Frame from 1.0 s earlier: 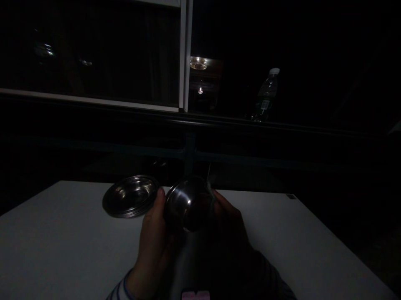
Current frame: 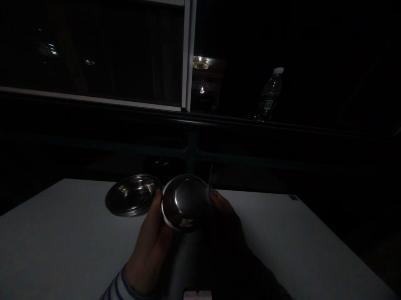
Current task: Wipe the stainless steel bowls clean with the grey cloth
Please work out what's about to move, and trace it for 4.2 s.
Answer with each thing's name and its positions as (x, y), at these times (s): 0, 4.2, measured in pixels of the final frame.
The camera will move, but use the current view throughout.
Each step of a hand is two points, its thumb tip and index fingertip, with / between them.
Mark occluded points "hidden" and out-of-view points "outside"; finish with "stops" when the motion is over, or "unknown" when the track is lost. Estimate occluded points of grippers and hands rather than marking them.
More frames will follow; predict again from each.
small stainless steel bowl: (186, 203) (195, 224)
grey cloth: (211, 195) (205, 201)
left hand: (175, 196)/(169, 186) (183, 194)/(185, 225)
right hand: (210, 214)/(208, 193) (195, 229)/(189, 215)

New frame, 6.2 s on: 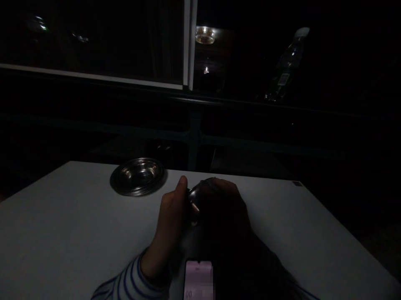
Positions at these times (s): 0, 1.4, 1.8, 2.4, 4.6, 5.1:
small stainless steel bowl: (202, 203) (202, 200) (190, 189) (178, 179) (191, 193) (193, 197)
grey cloth: (212, 186) (219, 181) (216, 181) (199, 191) (215, 194) hidden
left hand: (185, 176)/(191, 206) (191, 178)/(196, 192) unknown
right hand: (200, 205)/(199, 190) (209, 199)/(208, 182) (210, 192)/(206, 182) (189, 206)/(185, 198) (209, 212)/(200, 198) (204, 212)/(194, 200)

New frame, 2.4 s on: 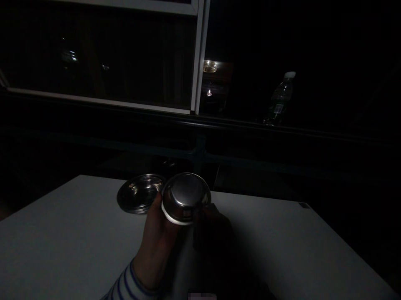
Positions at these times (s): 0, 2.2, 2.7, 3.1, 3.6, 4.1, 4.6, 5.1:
small stainless steel bowl: (186, 198) (197, 213) (199, 217) stops
grey cloth: (204, 210) (221, 215) hidden hidden hidden hidden hidden hidden
left hand: (176, 183)/(181, 185) (181, 195)/(192, 197) unknown
right hand: (194, 227)/(189, 217) (215, 234)/(206, 218) (210, 233)/(200, 220) (206, 238)/(195, 225) (198, 253)/(196, 232) (204, 236)/(194, 225) (197, 255)/(195, 233) (199, 254)/(198, 233)

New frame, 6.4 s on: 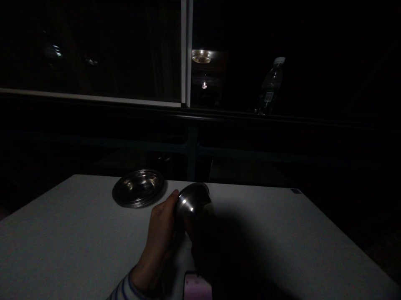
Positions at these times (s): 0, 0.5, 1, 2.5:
right hand: (190, 238)/(189, 220) (193, 226)/(189, 207) (203, 222)/(192, 208) (186, 234)/(178, 222)

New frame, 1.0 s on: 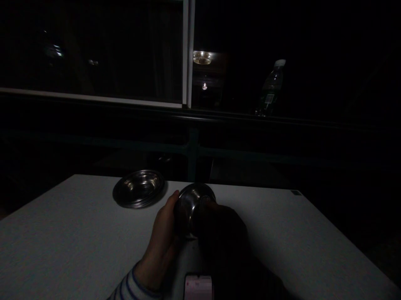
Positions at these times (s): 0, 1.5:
right hand: (204, 223)/(193, 209) (187, 235)/(179, 223)

